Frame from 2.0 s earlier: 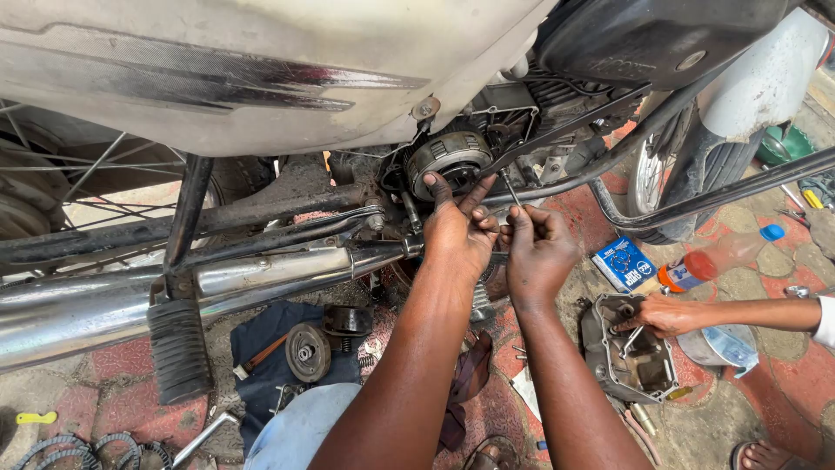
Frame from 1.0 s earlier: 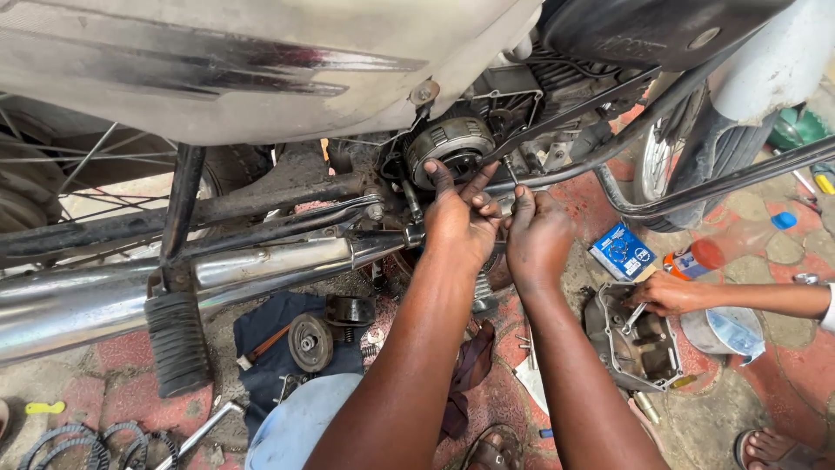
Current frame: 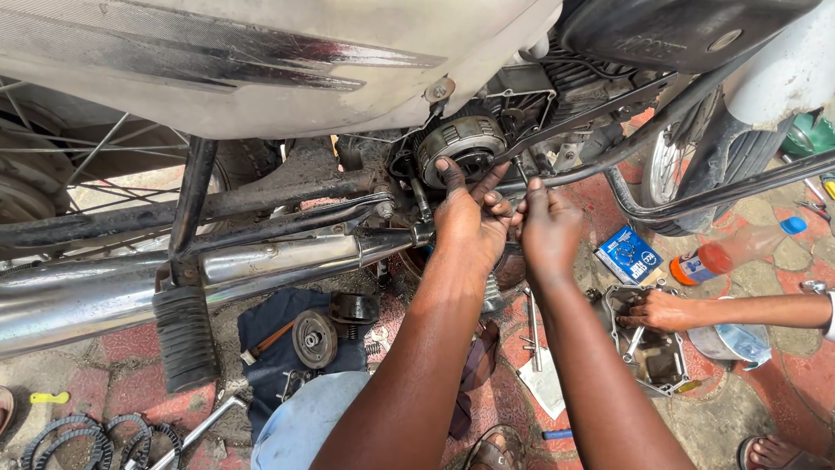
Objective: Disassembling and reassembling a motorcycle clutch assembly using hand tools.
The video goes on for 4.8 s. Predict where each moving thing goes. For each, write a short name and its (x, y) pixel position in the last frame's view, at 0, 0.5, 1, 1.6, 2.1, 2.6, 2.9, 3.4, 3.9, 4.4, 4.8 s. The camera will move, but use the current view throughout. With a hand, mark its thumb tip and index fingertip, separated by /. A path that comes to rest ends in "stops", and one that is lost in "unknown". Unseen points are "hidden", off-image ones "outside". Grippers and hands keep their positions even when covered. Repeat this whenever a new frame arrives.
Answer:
black flat clutch holder tool: (558, 128) (551, 135) (546, 143) (543, 155) (535, 155) (534, 149) (530, 140) (527, 136) (525, 137) (527, 145) (526, 147)
left hand: (436, 161)/(478, 168) (436, 162)/(501, 174) (441, 155)/(478, 173) (446, 154)/(484, 184) (446, 148)/(472, 184) (442, 151)/(475, 181) (439, 154)/(470, 182) (438, 148)/(468, 178) (441, 145)/(470, 175) (446, 140)/(461, 169) (446, 141)/(469, 169)
right hand: (534, 181)/(521, 206) (520, 170)/(510, 190) (652, 114)/(616, 129) (610, 127)/(600, 138) (601, 127)/(590, 139) (606, 125)/(580, 140) (588, 104)/(579, 119) (584, 104)/(574, 121) (582, 106)/(567, 126) (586, 124)/(568, 138) (590, 133)/(562, 150)

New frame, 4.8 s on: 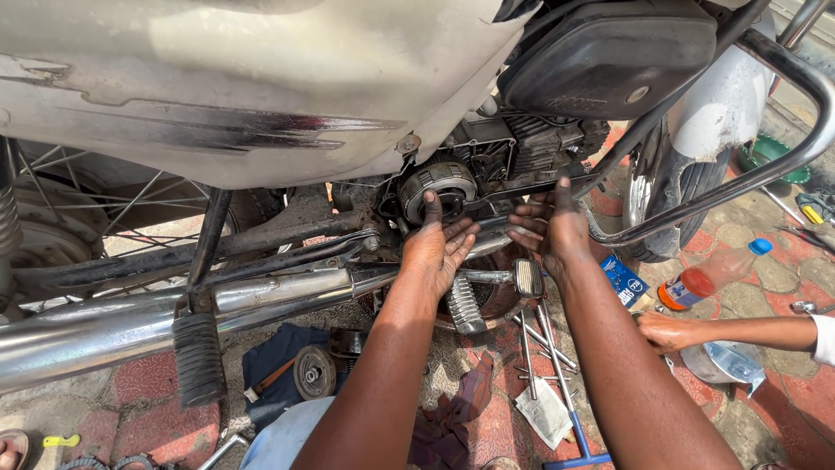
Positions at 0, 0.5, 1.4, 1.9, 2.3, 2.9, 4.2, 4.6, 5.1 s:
black flat clutch holder tool: (506, 195) (527, 202) (547, 211) (547, 211) (527, 219) (512, 207) (504, 215) (527, 236) (521, 307)
maroon rag: (454, 415) (456, 441) outside outside outside stops
left hand: (427, 194)/(454, 217) (430, 210)/(469, 231) (488, 280)/(498, 285) (454, 253)/(460, 257) (450, 232)/(463, 248) (441, 227)/(460, 241) (420, 228)/(440, 246) (440, 247)/(448, 248) (548, 318)/(505, 292)
right hand: (561, 180)/(539, 196) (457, 459)/(472, 441) outside (478, 466)/outside (558, 232)/(544, 235) (530, 196)/(530, 201) (523, 199)/(517, 204) (557, 222)/(556, 227) (460, 371)/(472, 326)

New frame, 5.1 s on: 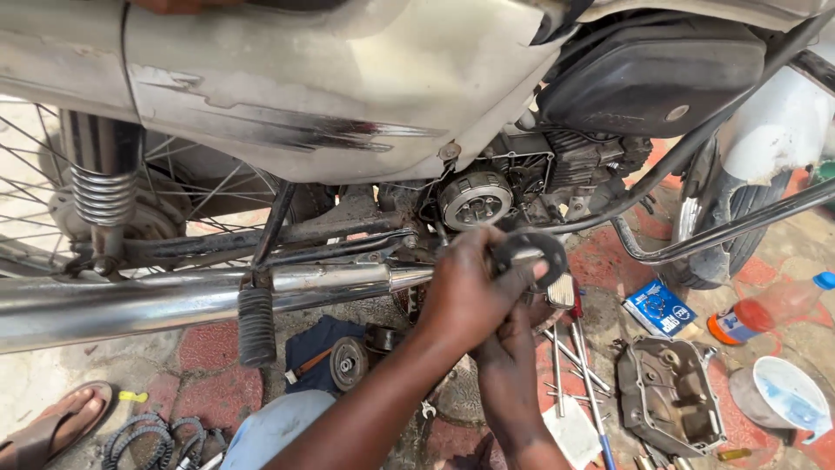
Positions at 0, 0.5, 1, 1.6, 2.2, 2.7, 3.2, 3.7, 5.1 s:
black flat clutch holder tool: (522, 268) (471, 265) (430, 264) (424, 261) (418, 259) (419, 257) (417, 253) (413, 253) (536, 254)
left hand: (541, 270)/(509, 251) (400, 335)/(394, 332) (366, 295)/(353, 293) (370, 293)/(361, 278) (360, 289)/(363, 276) (358, 288)/(360, 275) (348, 287)/(339, 276) (341, 249)/(332, 250) (469, 258)/(472, 263)
right hand: (462, 318)/(479, 285) (516, 246)/(475, 258) (492, 241)/(458, 259) (464, 248)/(458, 248) (459, 246)/(454, 249) (461, 243)/(453, 243) (458, 240)/(452, 246) (459, 242)/(451, 243) (540, 260)/(533, 242)

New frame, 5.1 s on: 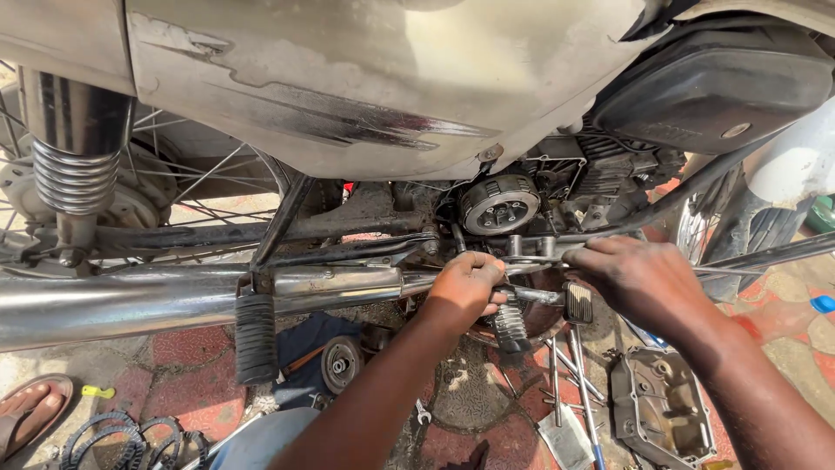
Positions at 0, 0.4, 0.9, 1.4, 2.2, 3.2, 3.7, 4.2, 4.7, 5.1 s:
black flat clutch holder tool: (574, 262) (597, 235) (599, 222) (591, 221) (585, 225) (562, 203) stops
maroon rag: (476, 464) (476, 464) (476, 464) (476, 464) (476, 464) (476, 464) (534, 408) (539, 379) (487, 449) outside
L-shaped socket wrench: (590, 377) (590, 377) (590, 377) (590, 377) (590, 377) (590, 377) (590, 377) (590, 377) (590, 377) (578, 341)
left hand: (504, 265)/(502, 269) (495, 250)/(501, 259) (482, 240)/(501, 251) (490, 237)/(497, 243) (488, 224)/(507, 237) (487, 233)/(492, 241) (576, 389)/(569, 367) (570, 345)/(575, 351) (523, 450)/(521, 443) outside/(525, 450)
right hand: (581, 271)/(572, 251) (567, 251)/(548, 232) (561, 245)/(550, 235) (554, 235)/(558, 219) (547, 229)/(564, 215) (622, 337)/(629, 330) (568, 377)/(531, 377) outside/(721, 441) (545, 439)/(541, 394) (584, 357)/(579, 349)

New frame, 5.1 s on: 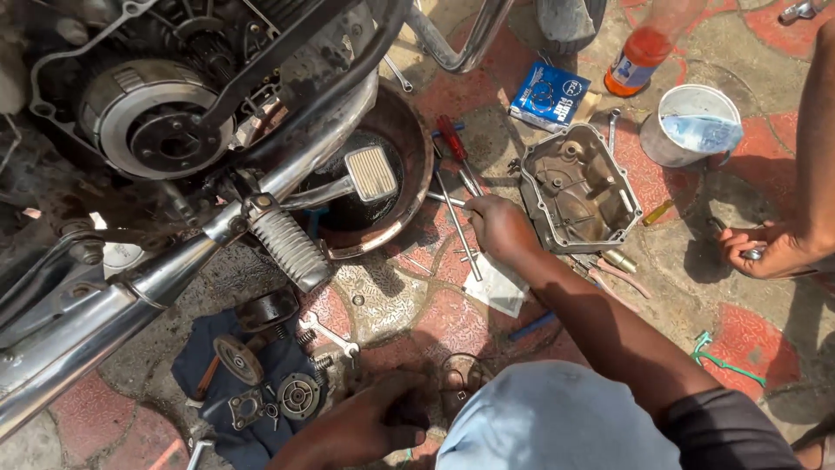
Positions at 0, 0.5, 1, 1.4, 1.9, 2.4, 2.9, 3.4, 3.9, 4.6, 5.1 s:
maroon rag: (411, 411) (407, 379) (402, 389) (343, 430) (343, 430) hidden hidden hidden hidden hidden hidden
L-shaped socket wrench: (457, 202) (492, 213) (589, 214) (529, 355) (179, 292) (171, 246) (185, 240) (170, 255) (79, 267) (35, 260) outside
left hand: (419, 436)/(424, 375) (394, 392)/(396, 374) (404, 414)/(405, 375) (328, 468)/(371, 369) (181, 387)/(185, 385) (160, 325)/(148, 304) (188, 321)/(168, 311) (174, 350)/(125, 316) outside outside outside
right hand: (475, 214)/(469, 206) (457, 208)/(466, 205) (598, 146)/(585, 158) unknown

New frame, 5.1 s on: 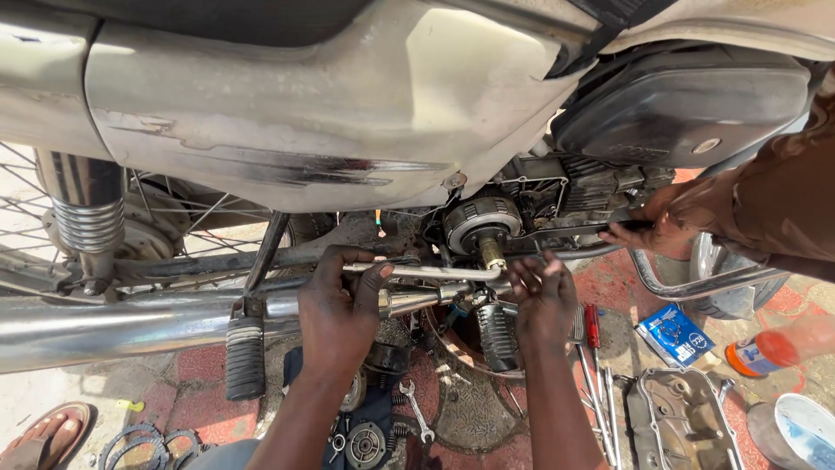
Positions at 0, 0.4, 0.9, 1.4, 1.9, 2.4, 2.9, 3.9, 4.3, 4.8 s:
L-shaped socket wrench: (433, 272) (430, 289) (433, 278) (433, 274) (439, 284) (577, 188) (512, 271) (550, 244) (560, 244) (453, 283)
left hand: (385, 267)/(368, 263) (372, 280)/(360, 275) (390, 264)/(377, 252) (382, 258)/(360, 257) (390, 270)/(372, 260) (579, 206)/(586, 176) (655, 253)/(665, 181) (469, 261)/(470, 261) (470, 258)/(471, 256) (465, 252)/(476, 257)
right hand: (559, 259)/(549, 259) (546, 256)/(545, 259) (558, 267)/(546, 258) (485, 279)/(508, 262) (484, 264)/(510, 255) (524, 256)/(512, 252) (496, 251)/(493, 245) (485, 260)/(495, 260) (487, 261)/(500, 259) (490, 272)/(507, 263)

